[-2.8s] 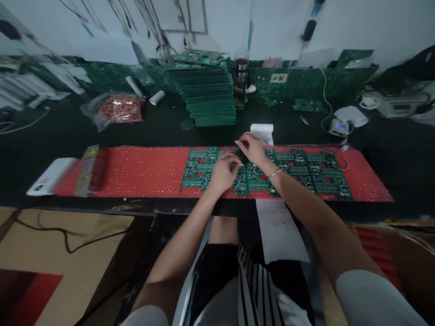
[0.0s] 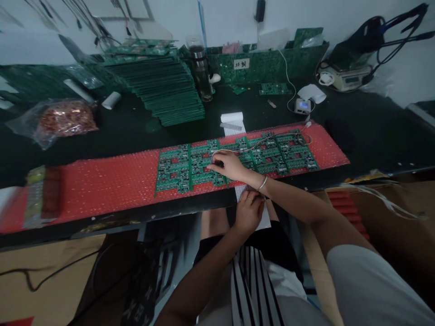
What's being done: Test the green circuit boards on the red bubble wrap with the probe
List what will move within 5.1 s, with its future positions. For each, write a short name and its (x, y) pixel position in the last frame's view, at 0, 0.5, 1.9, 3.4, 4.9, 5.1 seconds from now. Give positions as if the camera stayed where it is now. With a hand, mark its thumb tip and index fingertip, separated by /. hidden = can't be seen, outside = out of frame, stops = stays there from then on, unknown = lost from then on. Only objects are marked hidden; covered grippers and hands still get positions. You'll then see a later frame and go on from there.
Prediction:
white probe cable: (235, 151) (234, 151) (224, 149) (219, 148) stops
left hand: (263, 201)/(266, 200) (263, 202)/(267, 203) (217, 188)/(219, 182) (239, 210)/(241, 200) (194, 160)/(198, 161) (196, 160)/(198, 161)
right hand: (207, 166)/(214, 166) (207, 167)/(215, 167) (201, 165)/(200, 166) (197, 166)/(199, 167) (201, 161)/(202, 162) (201, 161)/(202, 163)

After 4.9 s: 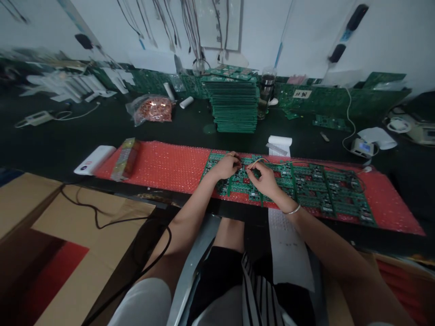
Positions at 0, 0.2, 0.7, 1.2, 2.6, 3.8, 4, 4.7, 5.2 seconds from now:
white probe cable: (272, 162) (272, 162) (269, 153) (254, 149) (254, 151) (253, 152) (255, 152) (251, 168) (250, 169)
left hand: (239, 166)/(241, 169) (240, 167)/(241, 169) (245, 178)/(244, 170) (235, 185)/(231, 170) (273, 230)/(276, 231) (224, 161)/(228, 161) (225, 167)/(229, 166) (220, 205)/(228, 203) (248, 216)/(255, 211)
right hand: (248, 170)/(249, 172) (248, 170)/(249, 172) (245, 155)/(245, 159) (225, 148)/(230, 152) (226, 148)/(230, 151) (226, 150)/(228, 153) (226, 148)/(229, 151) (218, 174)/(224, 177) (219, 174)/(224, 175)

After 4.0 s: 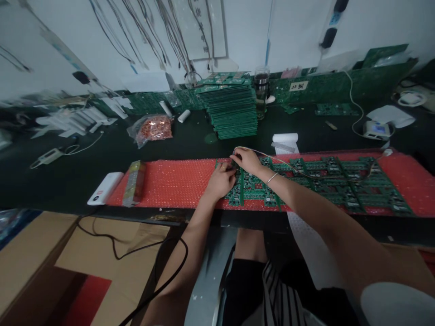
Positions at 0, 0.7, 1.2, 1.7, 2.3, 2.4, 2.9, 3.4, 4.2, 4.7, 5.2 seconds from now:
white probe cable: (262, 154) (262, 172) (260, 174) (261, 173) (261, 173) (261, 173) (261, 171) (261, 171) (262, 172) (259, 171) (250, 166)
left hand: (234, 175)/(238, 173) (237, 217)/(245, 214) (268, 225)/(275, 219) (281, 230)/(288, 226) (295, 237)/(301, 233) (299, 240)/(304, 236) (301, 234)/(305, 230) (293, 234)/(297, 234) (230, 198)/(233, 198) (239, 209)/(238, 200) (240, 211)/(238, 200)
right hand: (231, 155)/(235, 158) (228, 184)/(235, 186) (229, 184)/(234, 184) (229, 185)/(234, 185) (228, 186)/(234, 186) (228, 186)/(235, 186) (228, 183)/(235, 184) (228, 183)/(235, 185) (229, 185)/(234, 185) (227, 186)/(232, 186) (221, 178)/(220, 181)

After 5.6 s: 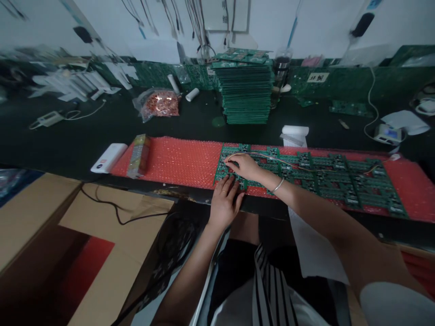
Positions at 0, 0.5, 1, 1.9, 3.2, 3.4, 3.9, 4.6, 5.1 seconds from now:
white probe cable: (257, 154) (254, 153) (254, 152) (255, 152) (272, 145) (272, 145) (273, 145) (289, 108) (257, 131)
left hand: (242, 194)/(241, 183) (297, 222)/(299, 222) (300, 221)/(302, 219) (301, 222)/(301, 222) (225, 157)/(227, 159) (224, 157)/(227, 159) (223, 158)/(225, 152) (230, 165)/(224, 154) (295, 187)/(293, 177)
right hand: (227, 163)/(223, 165) (225, 161)/(225, 164) (225, 160)/(226, 162) (226, 160)/(226, 164) (245, 155)/(244, 157) (246, 155)/(244, 157) (246, 155)/(244, 156) (257, 90)/(254, 95) (263, 135)/(266, 142)

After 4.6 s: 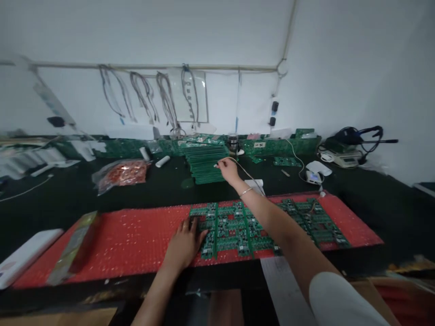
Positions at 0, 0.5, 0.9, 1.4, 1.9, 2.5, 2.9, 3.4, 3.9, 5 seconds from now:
white probe cable: (245, 170) (223, 192) (236, 191) (236, 192) (228, 193) (222, 196) stops
red bubble wrap sheet: (163, 234) (163, 234) (163, 234) (193, 223) (203, 222) (227, 219) (216, 222) (208, 223) (196, 226) (192, 228)
green circuit board panel: (322, 223) (322, 223) (322, 223) (322, 223) (322, 223) (322, 223) (322, 223) (322, 223) (322, 223) (324, 213)
left hand: (202, 231)/(195, 219) (265, 243)/(262, 231) (299, 205)/(294, 199) (286, 199)/(285, 199) (283, 179)/(280, 173) (339, 235)/(318, 206) (324, 243)/(300, 204) (314, 242)/(299, 205) (312, 236)/(298, 205) (292, 218)/(291, 216)
right hand: (218, 162)/(217, 165) (228, 195)/(233, 201) (355, 222)/(363, 219) (360, 220)/(361, 217) (369, 213)/(366, 220) (344, 208)/(340, 214) (320, 221)/(320, 224) (310, 225)/(309, 228) (323, 218)/(316, 204) (327, 215)/(314, 199)

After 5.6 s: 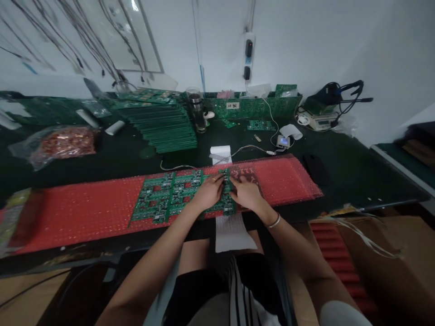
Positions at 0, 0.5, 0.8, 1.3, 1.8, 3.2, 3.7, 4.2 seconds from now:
red bubble wrap sheet: (122, 204) (120, 207) (115, 207) (109, 211) (93, 214) (102, 215) (70, 229) (148, 207)
green circuit board panel: (246, 183) (248, 187) (243, 185) (221, 187) (208, 194) (172, 207) (154, 209) (225, 187)
green circuit board panel: (246, 186) (243, 192) (235, 193) (200, 198) (187, 203) (122, 233) (76, 261) (201, 202)
green circuit board panel: (219, 195) (219, 195) (219, 195) (219, 195) hidden (182, 204) (167, 203) (232, 185)
green circuit board panel: (186, 192) (186, 192) (186, 192) (186, 192) (186, 192) hidden (176, 200) (235, 184)
green circuit board panel: (153, 198) (153, 198) (153, 198) (153, 198) (153, 198) (153, 198) (142, 205) (203, 194)
left hand: (222, 185)/(226, 178) (231, 201)/(229, 183) (224, 207)/(219, 181) (205, 201)/(202, 184) (197, 209)/(198, 192) (83, 200)/(66, 201) unknown
right hand: (231, 192)/(229, 176) (243, 188)/(245, 169) (238, 187)/(236, 166) (209, 187)/(211, 166) (208, 184)/(221, 170) (168, 202)/(177, 195) (153, 202)/(164, 197) (225, 182)/(232, 175)

